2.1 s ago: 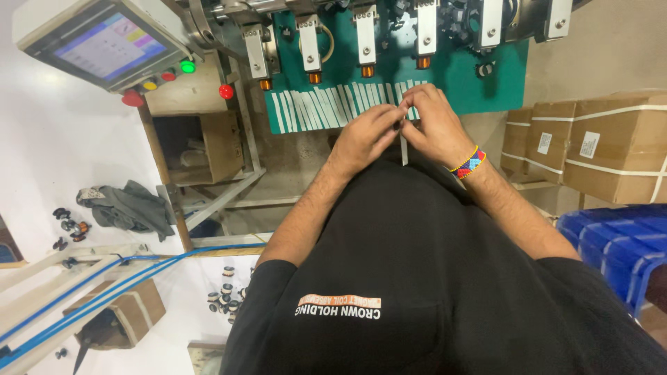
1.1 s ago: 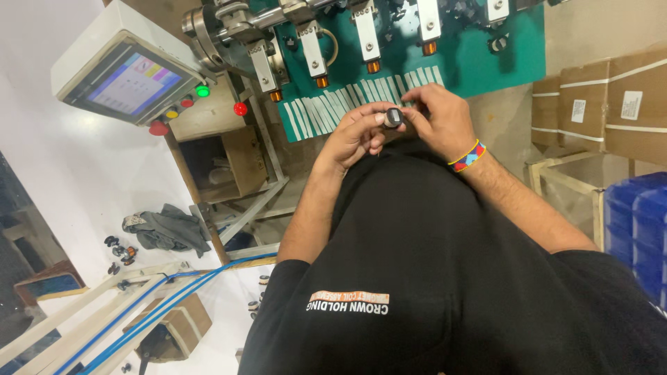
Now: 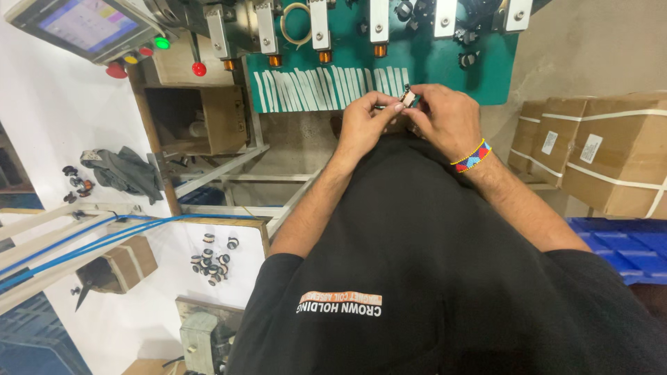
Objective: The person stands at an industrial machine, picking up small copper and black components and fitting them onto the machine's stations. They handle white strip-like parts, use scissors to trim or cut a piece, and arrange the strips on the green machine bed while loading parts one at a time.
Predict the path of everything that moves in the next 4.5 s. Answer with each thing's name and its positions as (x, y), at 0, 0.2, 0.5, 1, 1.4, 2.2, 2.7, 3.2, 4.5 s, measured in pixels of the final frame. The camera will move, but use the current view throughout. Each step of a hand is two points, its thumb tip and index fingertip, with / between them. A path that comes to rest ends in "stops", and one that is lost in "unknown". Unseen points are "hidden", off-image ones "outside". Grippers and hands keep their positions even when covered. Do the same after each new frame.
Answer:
copper coil on black bobbin: (411, 99) (418, 102) (425, 96) (449, 62) stops
copper coil on black bobbin: (380, 50) (380, 50) (380, 50) (380, 50) (380, 50) (333, 106) (338, 120) (369, 87) (355, 102)
white tape strip: (409, 99) (416, 102) (422, 96) hidden hidden hidden hidden hidden hidden
white tape strip: (405, 77) (405, 77) (405, 77) (405, 77) (405, 77) (405, 77) (405, 77) (405, 77) (373, 126)
left hand: (400, 107)/(400, 103) (398, 101)/(397, 105) (394, 83)/(387, 82) (375, 29)/(372, 24) (377, 52)/(378, 60) (328, 117)/(332, 92) (331, 123)/(341, 105) (366, 98)/(365, 77) (349, 113)/(352, 87)
right hand: (407, 111)/(414, 89) (413, 114)/(422, 93) (422, 105)/(428, 93) (429, 99)/(427, 81) (405, 87)/(404, 72) (348, 89)/(352, 121) (349, 103)/(350, 105) (365, 115)/(364, 127) (358, 98)/(360, 79)

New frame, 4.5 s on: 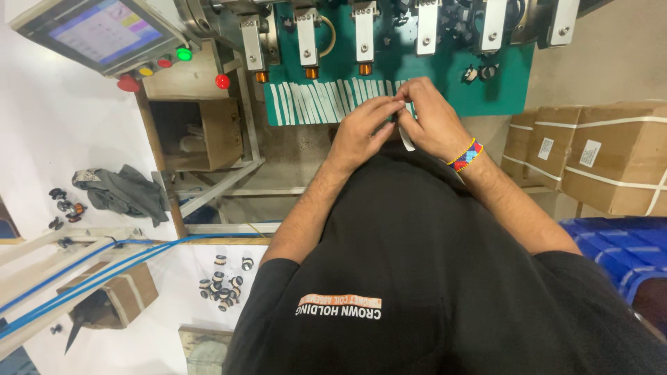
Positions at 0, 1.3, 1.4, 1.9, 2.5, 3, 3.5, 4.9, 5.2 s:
copper coil on black bobbin: (397, 114) (399, 114) (407, 119) (429, 100) (454, 79) stops
copper coil on black bobbin: (365, 69) (365, 69) (365, 69) (365, 69) (365, 69) (362, 124) (370, 89) (372, 113) (371, 111)
white tape strip: (406, 138) (399, 114) (404, 119) hidden hidden hidden hidden hidden hidden
white tape strip: (420, 95) (420, 95) (420, 95) (420, 95) (420, 95) (420, 95) (420, 95) (420, 95) (388, 131)
left hand: (392, 125)/(399, 99) (397, 119)/(391, 81) (402, 120)/(396, 93) (378, 38)/(372, 27) (368, 79)/(368, 81) (361, 136)/(365, 108) (370, 99)/(370, 75) (373, 123)/(366, 102) (374, 121)/(368, 98)
right hand: (401, 110)/(403, 91) (403, 128)/(405, 107) (410, 129)/(414, 111) (442, 91)/(442, 72) (375, 80)/(372, 73) (375, 108)/(380, 134) (392, 124)/(383, 136) (415, 85)/(418, 81) (400, 130)/(401, 118)

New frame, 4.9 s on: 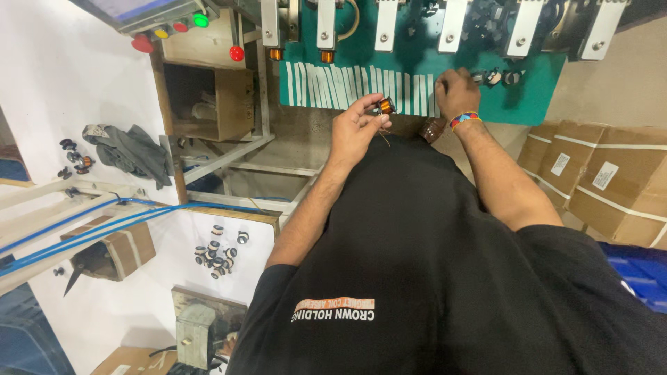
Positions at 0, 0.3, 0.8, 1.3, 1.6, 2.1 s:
copper coil on black bobbin: (384, 106) (382, 105) (395, 117) (412, 111) (424, 116) (436, 122)
white tape strip: (438, 96) (397, 126) (401, 139) (401, 111) (416, 117) (431, 121)
left hand: (384, 117)/(380, 94) (385, 115)/(382, 91) (390, 124)/(399, 101) (397, 108)/(411, 101) (411, 114)/(422, 97) (424, 126)/(421, 86)
right hand: (434, 82)/(437, 78) (410, 128)/(413, 115) (402, 123)/(410, 102) (428, 111)/(430, 105) (435, 109)/(438, 93) (432, 132)/(436, 110)

